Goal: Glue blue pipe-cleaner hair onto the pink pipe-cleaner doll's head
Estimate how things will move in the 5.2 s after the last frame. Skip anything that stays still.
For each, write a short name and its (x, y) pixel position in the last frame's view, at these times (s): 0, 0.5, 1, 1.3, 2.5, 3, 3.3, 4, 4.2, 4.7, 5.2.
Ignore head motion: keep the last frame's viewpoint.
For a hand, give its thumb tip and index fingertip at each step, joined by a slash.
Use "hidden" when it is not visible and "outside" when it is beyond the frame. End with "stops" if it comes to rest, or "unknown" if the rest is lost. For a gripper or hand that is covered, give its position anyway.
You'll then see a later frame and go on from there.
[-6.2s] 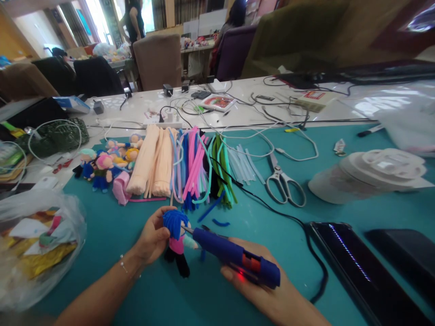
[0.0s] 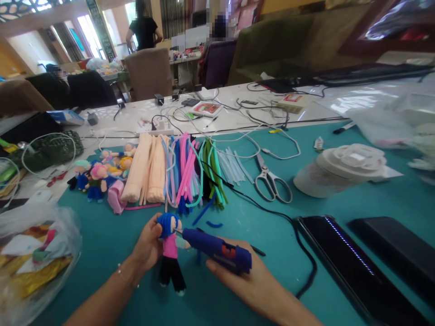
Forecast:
pipe-cleaner doll with blue hair, pink top and black trousers: (170, 248) (170, 248) (170, 247) (170, 247) (168, 247) (168, 248) (168, 249) (178, 260) (180, 260) (178, 257) (177, 254)
blue hot glue gun: (217, 249) (217, 250) (215, 251) (215, 251) (213, 252) (218, 250) (218, 248) (226, 244) (229, 239) stops
left hand: (162, 224)/(166, 222) (162, 224)/(165, 222) (161, 224)/(164, 219) (160, 223)/(163, 220) (160, 222)/(164, 222) (162, 223)/(166, 224) (163, 224)/(167, 224) (168, 236)/(171, 225) (170, 236)/(175, 225) (170, 232)/(173, 225) (166, 230)/(170, 221)
right hand: (207, 259)/(207, 261) (206, 260)/(208, 265) (204, 259)/(213, 267) (203, 261)/(212, 267) (203, 263)/(213, 269) (207, 260)/(208, 264) (204, 258)/(212, 264) (216, 261)/(209, 260) (217, 253)/(210, 252) (214, 247)/(210, 252) (213, 245)/(212, 261)

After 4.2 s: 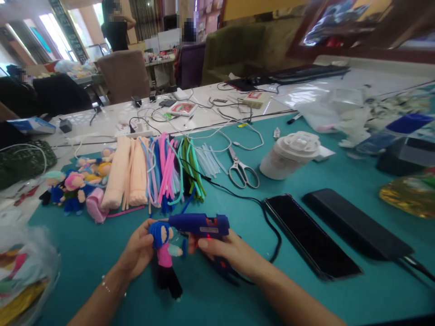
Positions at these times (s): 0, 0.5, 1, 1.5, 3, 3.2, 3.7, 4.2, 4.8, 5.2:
pipe-cleaner doll with blue hair, pink top and black trousers: (164, 256) (162, 253) (161, 251) (161, 254) (154, 241) (152, 240) (153, 240) (152, 241) (161, 245) (165, 243)
blue hot glue gun: (203, 226) (201, 224) (201, 226) (209, 217) (224, 191) (225, 193) (224, 195) (229, 200) stops
short curved blue pipe-cleaner piece: (196, 217) (196, 217) (196, 217) (196, 217) (196, 217) (196, 217) (196, 217) (196, 217) (193, 217) (188, 226)
left hand: (152, 235)/(159, 224) (152, 231)/(156, 223) (148, 229)/(153, 220) (149, 233)/(154, 222) (142, 223)/(144, 210) (140, 222)/(143, 211) (141, 222)/(145, 211) (141, 222)/(144, 212) (148, 236)/(149, 218) (152, 243)/(148, 220)
right hand: (193, 241)/(190, 242) (191, 236)/(190, 242) (190, 235)/(193, 250) (196, 225)/(194, 237) (214, 199)/(219, 188) (222, 204)/(229, 177) (220, 208)/(223, 199) (232, 220)/(236, 215) (206, 219)/(200, 224) (195, 222)/(193, 232)

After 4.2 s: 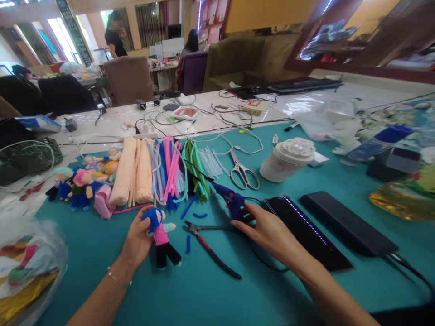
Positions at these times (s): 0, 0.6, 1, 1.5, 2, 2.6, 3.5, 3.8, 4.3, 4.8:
pipe-cleaner doll with blue hair, pink top and black trousers: (160, 235) (170, 239) (173, 237) (178, 239) (177, 250) (179, 251) (178, 253) (178, 252) (189, 260) (189, 268)
short curved blue pipe-cleaner piece: (200, 216) (197, 216) (194, 223) (193, 231) (191, 234) (189, 245) hidden hidden (184, 236) (185, 239)
left hand: (151, 217)/(152, 208) (158, 230)/(157, 214) (162, 236)/(156, 215) (174, 251)/(163, 224) (176, 269)/(169, 244) (180, 265)/(174, 250) (183, 266)/(179, 248) (181, 267)/(178, 246) (176, 267)/(173, 235) (173, 263)/(174, 234)
right hand: (236, 218)/(239, 214) (210, 217)/(204, 223) (201, 218)/(199, 228) (198, 226)/(194, 231) (201, 232)/(192, 239) (196, 239)/(191, 243) (197, 242)/(188, 250) (198, 245)/(184, 245) (199, 236)/(191, 238) (198, 237)/(195, 248)

